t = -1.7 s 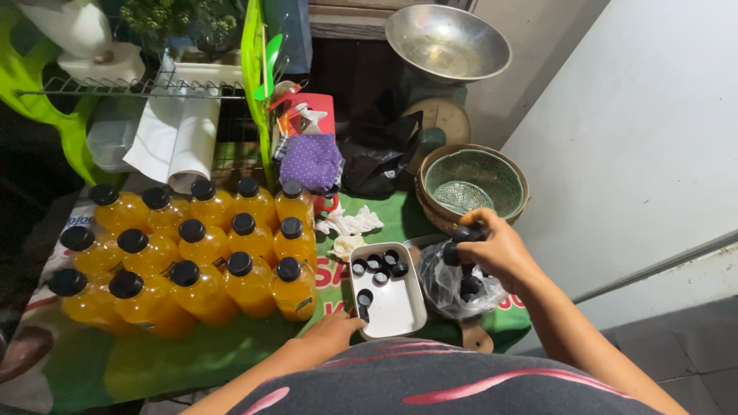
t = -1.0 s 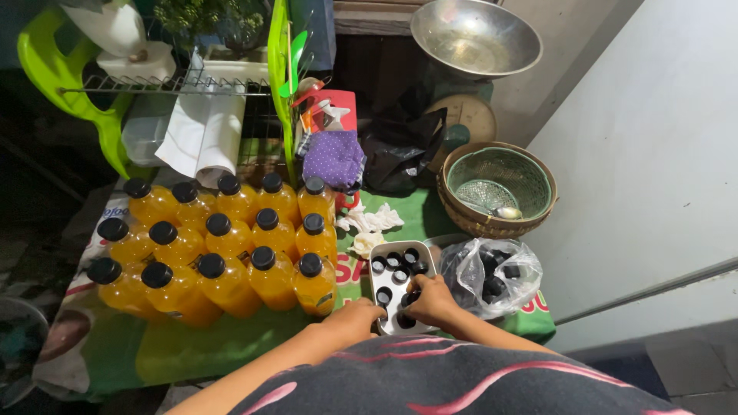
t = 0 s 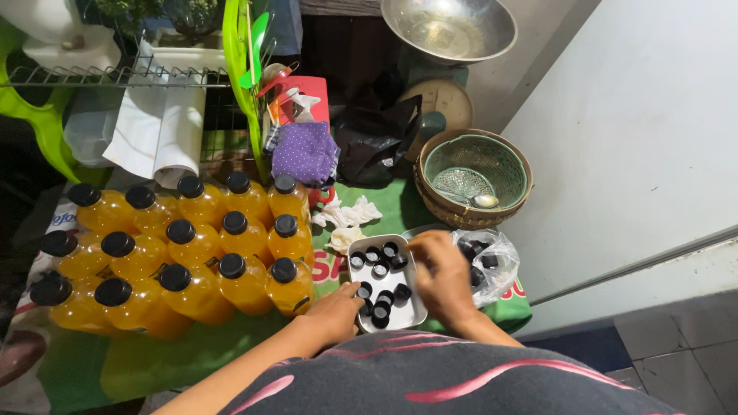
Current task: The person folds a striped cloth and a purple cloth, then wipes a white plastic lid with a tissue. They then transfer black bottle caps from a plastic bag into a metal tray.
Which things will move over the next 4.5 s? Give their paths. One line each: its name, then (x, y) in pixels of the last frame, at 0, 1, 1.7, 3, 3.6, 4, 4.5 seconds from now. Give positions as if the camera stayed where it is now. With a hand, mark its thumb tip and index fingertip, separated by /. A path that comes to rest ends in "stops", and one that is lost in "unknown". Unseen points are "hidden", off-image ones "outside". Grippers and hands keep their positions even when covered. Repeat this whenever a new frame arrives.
handful of black bottle caps: hidden hidden hidden hidden hidden (456, 259) (479, 254)
left hand: (352, 328)/(362, 302) (399, 299)/(417, 274) (421, 302)/(440, 281) (417, 302)/(435, 282) (428, 296)/(447, 280) (401, 284)/(409, 258) (375, 300)/(379, 279)
right hand: (423, 266)/(415, 251) (451, 281)/(440, 275) (452, 290)/(440, 261) (461, 286)/(440, 260) (458, 282)/(439, 263) (463, 272)/(453, 253) (475, 259)/(474, 247)

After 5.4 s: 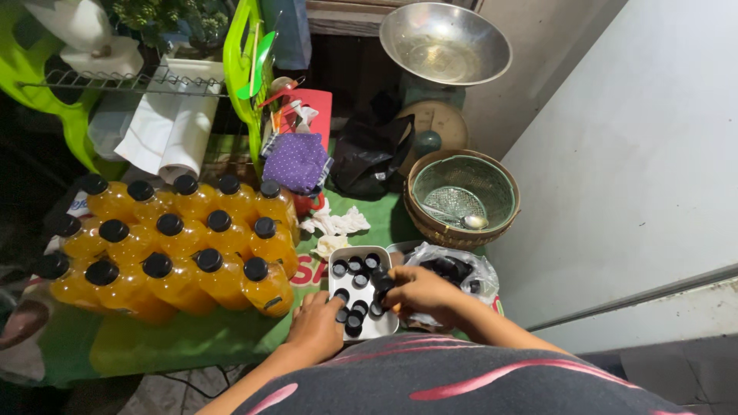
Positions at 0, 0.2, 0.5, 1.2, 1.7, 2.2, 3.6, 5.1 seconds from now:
handful of black bottle caps: (383, 286) (376, 303) (371, 307) (383, 308) (372, 320) (372, 320) (372, 320) hidden
handful of black bottle caps: hidden hidden hidden hidden hidden (437, 289) (441, 247) (376, 297)
left hand: (335, 326)/(342, 305) (341, 326)/(344, 307) (359, 318)/(353, 306) (352, 320)/(346, 310) (354, 320)/(350, 308) (355, 319)/(352, 308) (366, 298)/(363, 296) (333, 314)/(335, 312)
right hand: (386, 302)/(383, 293) (375, 318)/(375, 307) (374, 316)/(368, 312) (388, 313)/(378, 305) (390, 295)/(379, 290) (437, 302)/(432, 281) (429, 226)/(424, 223) (375, 305)/(378, 284)

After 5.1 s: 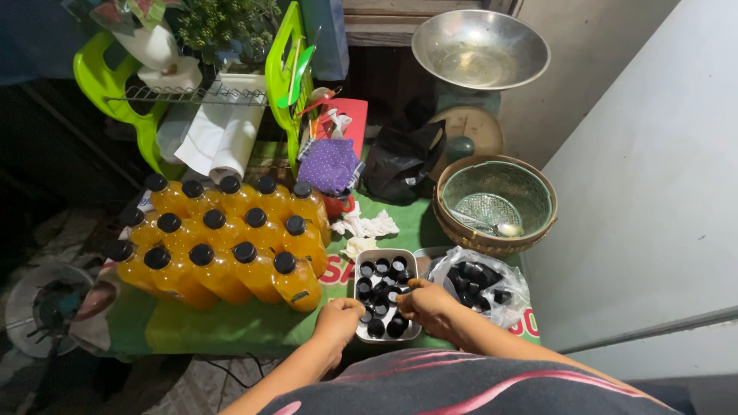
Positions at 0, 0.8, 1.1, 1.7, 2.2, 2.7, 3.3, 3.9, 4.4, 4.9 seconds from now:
handful of black bottle caps: hidden hidden hidden (468, 271) (478, 273) (393, 267) (389, 294) (408, 304) (401, 300) (392, 298)
left hand: (361, 310)/(363, 309) (380, 306)/(375, 300) (371, 312)/(367, 307) (372, 312)/(368, 310) (378, 295)/(377, 291) (389, 258)/(391, 260) (384, 285)/(389, 279) (368, 285)/(369, 280) (361, 282)/(362, 280) (360, 286)/(364, 286)
right hand: (403, 304)/(406, 283) (456, 320)/(452, 288) (453, 320)/(441, 289) (460, 296)/(450, 272) (478, 263)/(484, 259) (386, 258)/(392, 253) (392, 268)/(384, 275) (403, 287)/(404, 291) (405, 270)/(396, 289) (398, 280)/(392, 288)

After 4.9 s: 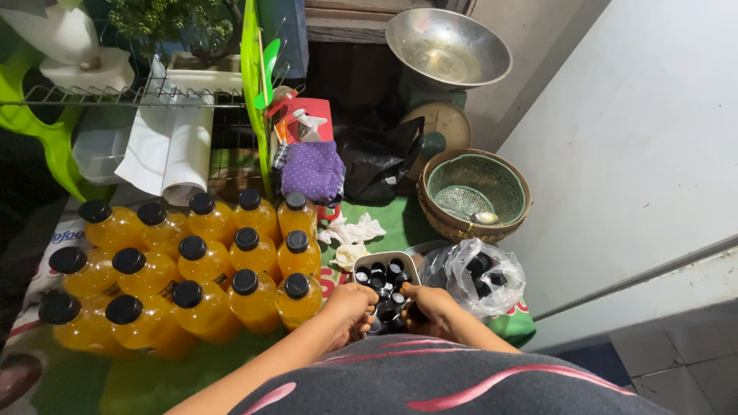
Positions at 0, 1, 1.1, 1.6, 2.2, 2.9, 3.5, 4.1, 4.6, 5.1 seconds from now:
handful of black bottle caps: hidden hidden hidden hidden (469, 267) (429, 277) (398, 303) (400, 293) (386, 314) (398, 324)
left hand: (375, 298)/(377, 297) (375, 299)/(376, 297) (376, 301)/(377, 299) (375, 305)/(375, 303) (372, 304)/(373, 303) (395, 295)/(396, 294) (385, 320)/(383, 312) (376, 343)/(374, 328) (377, 348)/(375, 331) (372, 353)/(373, 338)
right hand: (405, 286)/(399, 295) (473, 275)/(478, 256) (473, 275)/(474, 252) (444, 282)/(456, 256) (456, 277)/(462, 261) (427, 261)/(428, 253) (400, 290)/(401, 290) (400, 304)/(412, 280) (389, 334)/(379, 309) (418, 324)/(406, 308)

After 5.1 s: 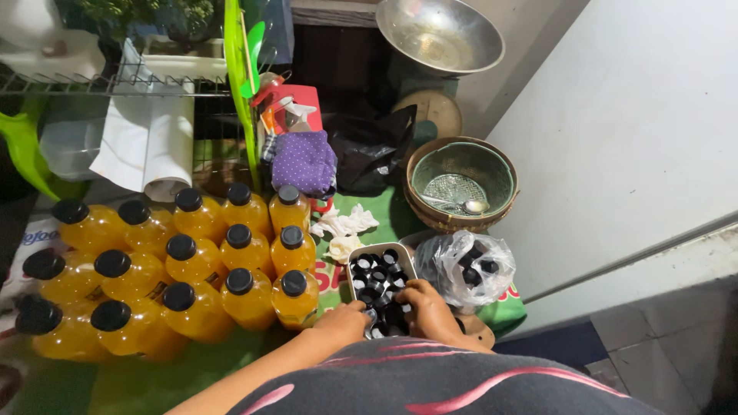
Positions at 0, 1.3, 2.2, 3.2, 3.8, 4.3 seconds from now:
handful of black bottle caps: hidden hidden (470, 259) (402, 300) (401, 308) (394, 304)
left hand: (366, 344)/(366, 328) (377, 361)/(373, 337) (387, 354)/(383, 333) (382, 356)/(377, 337) (374, 335)/(372, 290) (379, 370)/(375, 334)
right hand: (411, 314)/(399, 298) (428, 280)/(440, 265) (459, 245)/(458, 246) (399, 310)/(397, 293) (406, 325)/(394, 310) (397, 297)/(387, 271)

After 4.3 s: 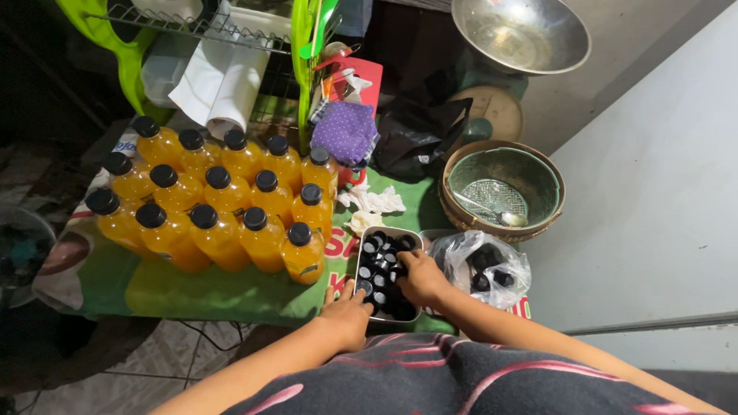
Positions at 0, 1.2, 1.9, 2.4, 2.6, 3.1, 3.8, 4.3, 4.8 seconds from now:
handful of black bottle caps: hidden hidden hidden (478, 261) (483, 266) (505, 231) (392, 278) (392, 278) (396, 289)
left hand: (362, 339)/(370, 307) (361, 340)/(367, 314) (365, 338)/(369, 311) (369, 336)/(374, 311) (370, 334)/(375, 310) (370, 333)/(375, 308) (396, 299)/(384, 274) (394, 290)/(383, 278) (375, 270)/(380, 267)
right hand: (400, 280)/(398, 253) (433, 287)/(431, 251) (444, 269)/(470, 246) (466, 262)/(471, 253) (476, 255)/(476, 254) (484, 225)/(492, 224) (392, 261)/(393, 282) (393, 268)/(402, 283) (398, 275)/(403, 284)

